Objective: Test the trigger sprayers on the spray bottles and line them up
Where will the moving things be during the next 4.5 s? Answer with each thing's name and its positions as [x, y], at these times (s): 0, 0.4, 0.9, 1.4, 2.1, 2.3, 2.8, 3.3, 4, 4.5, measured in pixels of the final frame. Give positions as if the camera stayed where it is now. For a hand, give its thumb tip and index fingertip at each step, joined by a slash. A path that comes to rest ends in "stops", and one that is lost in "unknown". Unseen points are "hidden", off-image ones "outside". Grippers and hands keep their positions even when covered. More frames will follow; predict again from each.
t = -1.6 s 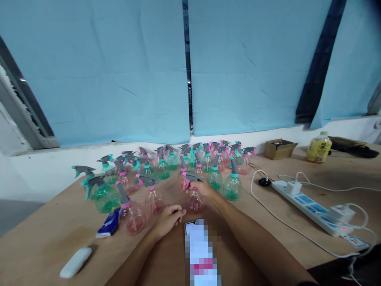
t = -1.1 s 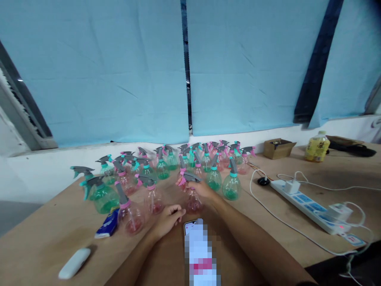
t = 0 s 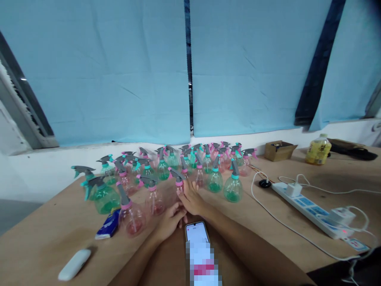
pink spray bottle: [181, 191] [177, 189] [173, 188] [170, 186] stops
pink spray bottle: [186, 175] [186, 175] [186, 175] [188, 180] [190, 189] [191, 193] [193, 195] stops
left hand: [187, 210]/[188, 210] [187, 210]/[186, 201] [185, 207]/[179, 194] [184, 205]/[177, 192] [181, 203]/[179, 212] [183, 206]/[178, 217] [185, 207]/[179, 218] stops
right hand: [180, 193]/[179, 181] [179, 194]/[179, 178] [181, 183]/[180, 172] [185, 182]/[185, 178] [187, 180]/[188, 176] [188, 180]/[189, 177] [186, 186]/[181, 183] [188, 187]/[184, 186] stops

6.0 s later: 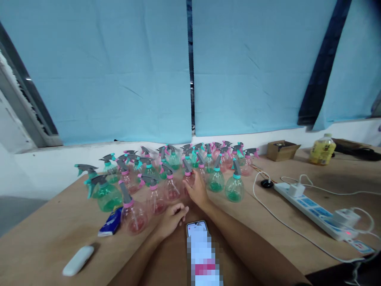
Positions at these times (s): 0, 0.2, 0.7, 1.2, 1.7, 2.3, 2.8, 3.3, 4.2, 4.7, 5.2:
pink spray bottle: [202, 172] [202, 172] [202, 172] [202, 172] [202, 172] [200, 174] [198, 181] [196, 194] stops
right hand: [186, 181]/[192, 170] [186, 182]/[191, 170] [185, 185]/[186, 175] [192, 180]/[190, 171] [198, 173]/[197, 165] [199, 174]/[194, 170] [195, 176]/[199, 171] [191, 180]/[189, 181] [191, 186]/[186, 184] stops

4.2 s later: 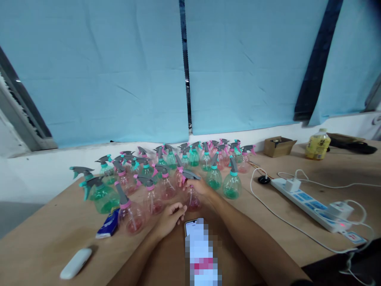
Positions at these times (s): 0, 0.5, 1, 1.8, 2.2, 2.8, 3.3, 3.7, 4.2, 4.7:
pink spray bottle: [193, 195] [193, 196] [194, 195] [196, 182] [196, 177] [195, 172] stops
green spray bottle: [214, 176] [214, 176] [214, 176] [214, 176] [214, 176] [214, 176] [214, 176] [211, 176] [193, 192] [191, 196]
right hand: [188, 185]/[183, 184] [187, 185]/[182, 183] [187, 185]/[182, 184] [193, 177]/[198, 162] [193, 179]/[200, 164] [195, 185]/[195, 166] [200, 174]/[202, 159] [207, 169]/[219, 158] [188, 181]/[186, 180] [184, 184]/[179, 180]

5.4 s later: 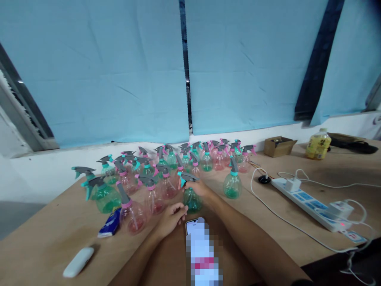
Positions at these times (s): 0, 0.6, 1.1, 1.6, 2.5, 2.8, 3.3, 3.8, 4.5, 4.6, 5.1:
green spray bottle: [192, 196] [192, 196] [192, 197] [202, 186] [212, 174] stops
green spray bottle: [232, 183] [232, 183] [232, 183] [232, 183] [232, 183] [232, 183] [232, 183] [231, 181] [205, 192] [201, 194] [197, 199]
right hand: [185, 186]/[179, 185] [186, 185]/[180, 185] [186, 186]/[181, 187] [199, 175]/[199, 167] [207, 173]/[215, 162] [208, 176]/[215, 163] [210, 176]/[216, 164] [223, 165]/[226, 156] [199, 177]/[196, 169] [194, 181]/[190, 173] [193, 185]/[186, 184]

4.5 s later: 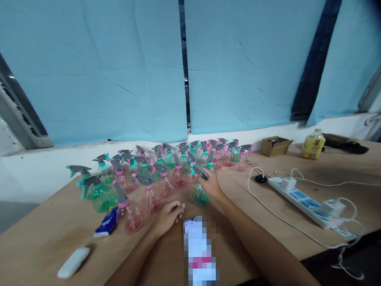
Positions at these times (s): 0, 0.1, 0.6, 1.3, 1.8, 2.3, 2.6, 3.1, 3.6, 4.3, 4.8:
green spray bottle: [202, 191] [199, 193] [195, 197] [196, 198] [196, 198] [195, 197] [195, 197] [217, 185] [223, 179] stops
right hand: [197, 176]/[195, 168] [192, 180]/[188, 172] [191, 184]/[184, 183] [191, 185]/[183, 183] [190, 184]/[183, 183] [190, 185]/[182, 183] [188, 184]/[183, 184] [213, 171]/[214, 167] [220, 168]/[227, 159] [191, 187]/[189, 188] [187, 194]/[187, 198]

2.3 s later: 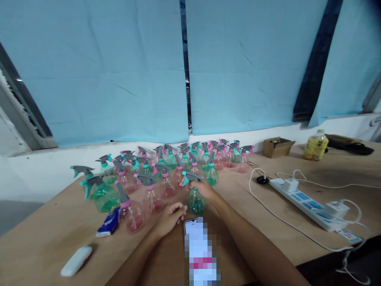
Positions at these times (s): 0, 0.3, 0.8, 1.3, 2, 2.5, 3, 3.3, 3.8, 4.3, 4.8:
green spray bottle: [196, 198] [195, 198] [218, 186] [224, 180] stops
pink spray bottle: [132, 213] [132, 213] [132, 213] [132, 213] [132, 213] [132, 213] [136, 222] [139, 226] [177, 207] [199, 199] [198, 197]
right hand: [191, 186]/[183, 184] [189, 185]/[184, 185] [214, 172]/[215, 168] [221, 169]/[228, 160] [192, 188]/[190, 189] [188, 195]/[188, 199] [188, 193]/[187, 196] [188, 194]/[187, 197] [189, 189]/[186, 188] [192, 183]/[189, 172] [194, 187]/[187, 182]

